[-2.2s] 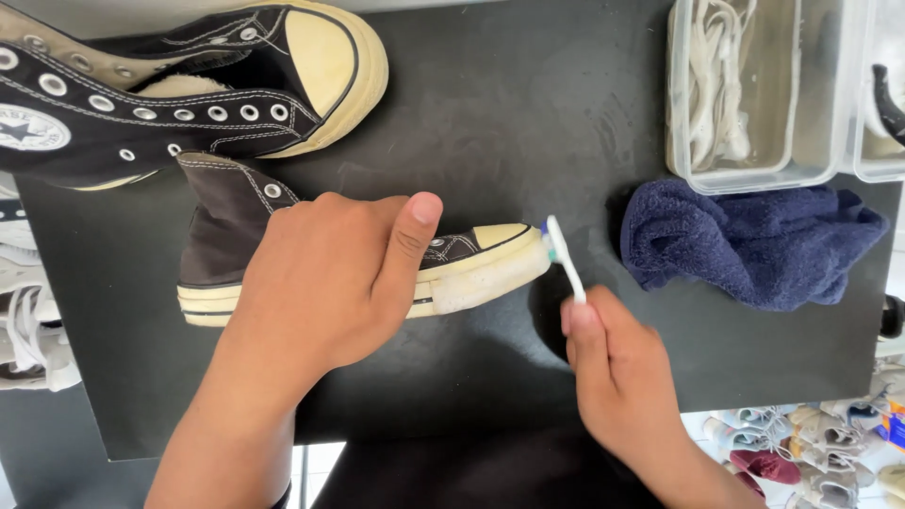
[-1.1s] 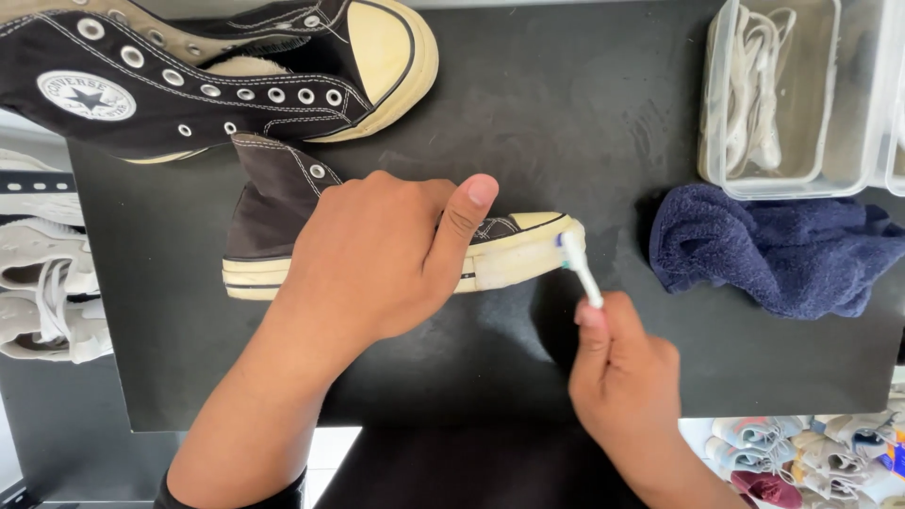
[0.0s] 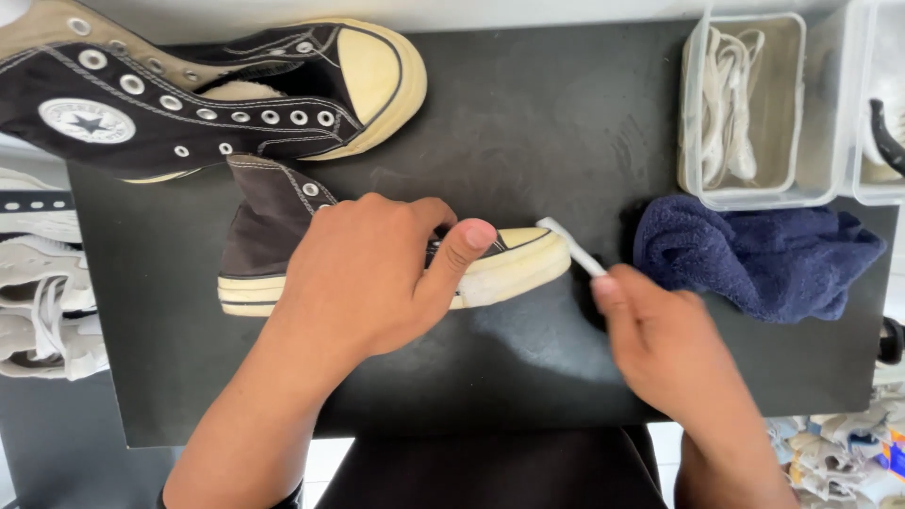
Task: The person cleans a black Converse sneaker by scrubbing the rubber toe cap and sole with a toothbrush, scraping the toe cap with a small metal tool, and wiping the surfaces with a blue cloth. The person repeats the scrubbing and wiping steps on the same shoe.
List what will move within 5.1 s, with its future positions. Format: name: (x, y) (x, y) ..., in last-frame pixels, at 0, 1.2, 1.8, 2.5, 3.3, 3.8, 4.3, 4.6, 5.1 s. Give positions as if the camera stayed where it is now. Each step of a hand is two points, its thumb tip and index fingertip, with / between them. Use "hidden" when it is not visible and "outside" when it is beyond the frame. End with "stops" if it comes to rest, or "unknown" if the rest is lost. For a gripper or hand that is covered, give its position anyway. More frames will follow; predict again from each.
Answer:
black high-top sneaker: (385, 254) (386, 260) (382, 264) (387, 265) (392, 274) (395, 278) (396, 280) (396, 276) (395, 264)
white and teal toothbrush: (595, 270) (582, 300) (590, 316) (601, 283) (604, 292) (611, 303) (608, 295) (604, 305) (588, 310)
left hand: (483, 226)/(441, 263) (492, 241)/(445, 233) (484, 233)/(443, 246) (490, 236)/(444, 248) (498, 273)/(448, 242) (510, 296)/(450, 255) (511, 301)/(455, 258) (510, 296)/(455, 254) (468, 215)/(396, 286)
right hand: (602, 289)/(620, 329) (596, 309)/(620, 352) (588, 338)/(600, 358) (589, 311)/(617, 332) (604, 321)/(622, 365) (613, 330)/(643, 374) (609, 317)/(643, 363) (604, 325)/(643, 371) (588, 326)/(609, 369)

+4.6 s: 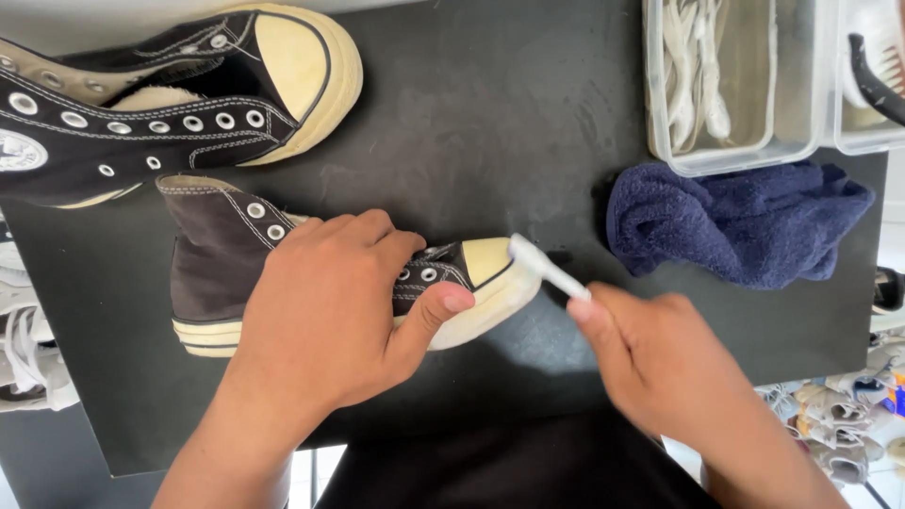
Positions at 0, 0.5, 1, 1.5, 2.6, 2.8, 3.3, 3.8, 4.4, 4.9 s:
black high-top sneaker: (348, 283) (341, 272) (346, 271) (344, 274) (322, 275) (328, 275) stops
white and teal toothbrush: (577, 290) (561, 296) (572, 285) (559, 291) (514, 310) (572, 269) (569, 270) (576, 257) (580, 296) (573, 287)
left hand: (467, 295)/(415, 251) (413, 212)/(349, 294) (404, 200)/(341, 294) (411, 204)/(344, 298) (415, 213)/(357, 306) (415, 212)/(357, 303) (418, 222)/(365, 302) (421, 223)/(364, 302) (421, 220)/(359, 302) (424, 228)/(364, 303)
right hand: (578, 311)/(623, 355) (562, 313)/(588, 355) (573, 300)/(605, 345) (564, 307)/(597, 352) (546, 320)/(533, 316) (582, 296)/(561, 305) (585, 284)/(569, 323) (589, 287)/(578, 327) (595, 306)/(589, 360) (594, 294)/(602, 342)

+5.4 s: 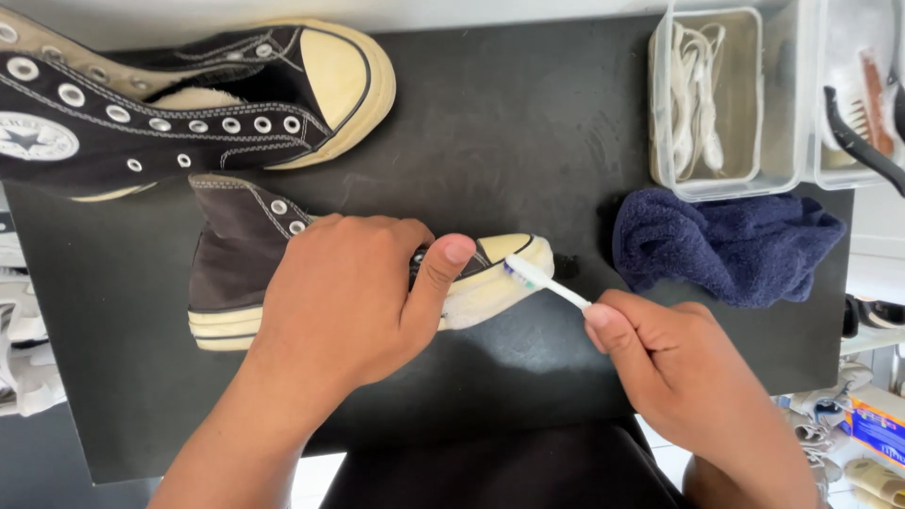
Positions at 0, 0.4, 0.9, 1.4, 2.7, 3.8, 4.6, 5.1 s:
white and teal toothbrush: (575, 300) (587, 294) (554, 272) (526, 318) (584, 287) (592, 300) (586, 309) (804, 261)
left hand: (463, 239)/(395, 307) (454, 240)/(398, 298) (446, 249)/(417, 273) (452, 240)/(400, 280) (449, 230)/(397, 282) (489, 314)/(407, 311) (466, 263)/(413, 290) (447, 257)/(433, 239)
right hand: (601, 302)/(618, 352) (596, 315)/(613, 348) (578, 289)/(623, 327) (549, 326)/(562, 344) (589, 309)/(572, 347) (601, 313)/(598, 347) (597, 328)/(593, 366) (788, 291)/(808, 268)

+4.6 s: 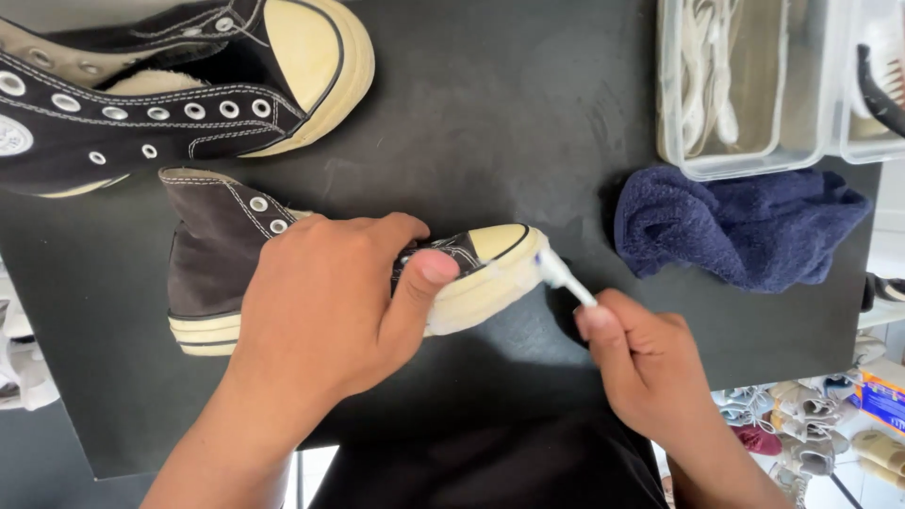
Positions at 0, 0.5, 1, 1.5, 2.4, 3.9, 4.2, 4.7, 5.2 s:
black high-top sneaker: (348, 280) (342, 291) (348, 284) (346, 270) (329, 297) (347, 287) (346, 295) stops
white and teal toothbrush: (585, 297) (829, 245) outside (902, 153) stops
dark blue cloth: (738, 226) (738, 226) (738, 226) (738, 226) (727, 260) (632, 243) (618, 255) (600, 280) (586, 267)
left hand: (451, 256)/(400, 282) (428, 251)/(421, 227) (421, 248)/(418, 230) (419, 240)/(414, 227) (356, 256)/(415, 258) (438, 284)/(432, 244) (471, 321)/(419, 289) (493, 341)/(415, 307) (496, 342)/(415, 308)
right hand: (597, 318)/(593, 357) (804, 278)/(828, 252) outside (677, 302)/(704, 268) (645, 277)/(670, 260) (621, 254)/(613, 245) (572, 253)/(545, 220) (569, 311)/(549, 284) (569, 275)/(538, 257)

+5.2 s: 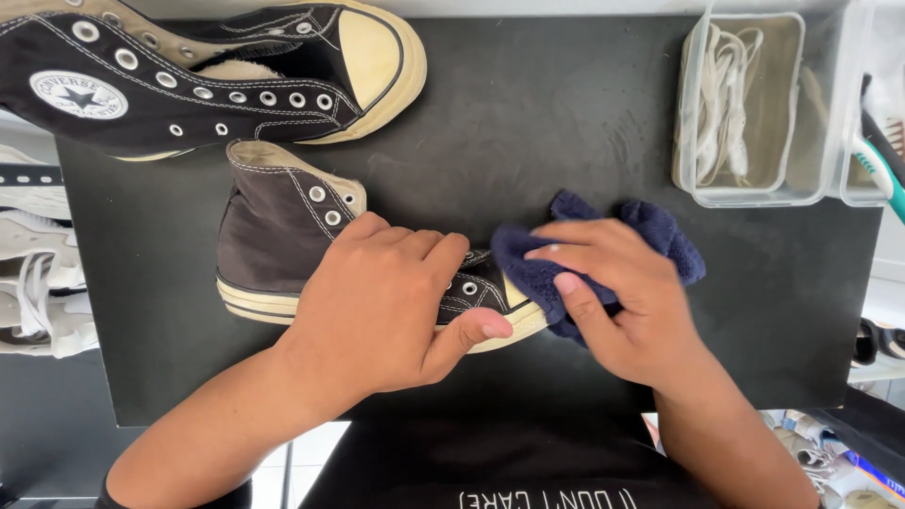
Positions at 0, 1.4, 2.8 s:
dark blue cloth: (594, 266) (610, 286) (607, 304)
left hand: (507, 323)/(433, 290) (488, 274)/(425, 280) (489, 277)/(443, 267)
right hand: (578, 271)/(551, 254) (576, 263)/(569, 244) (600, 292)/(592, 264)

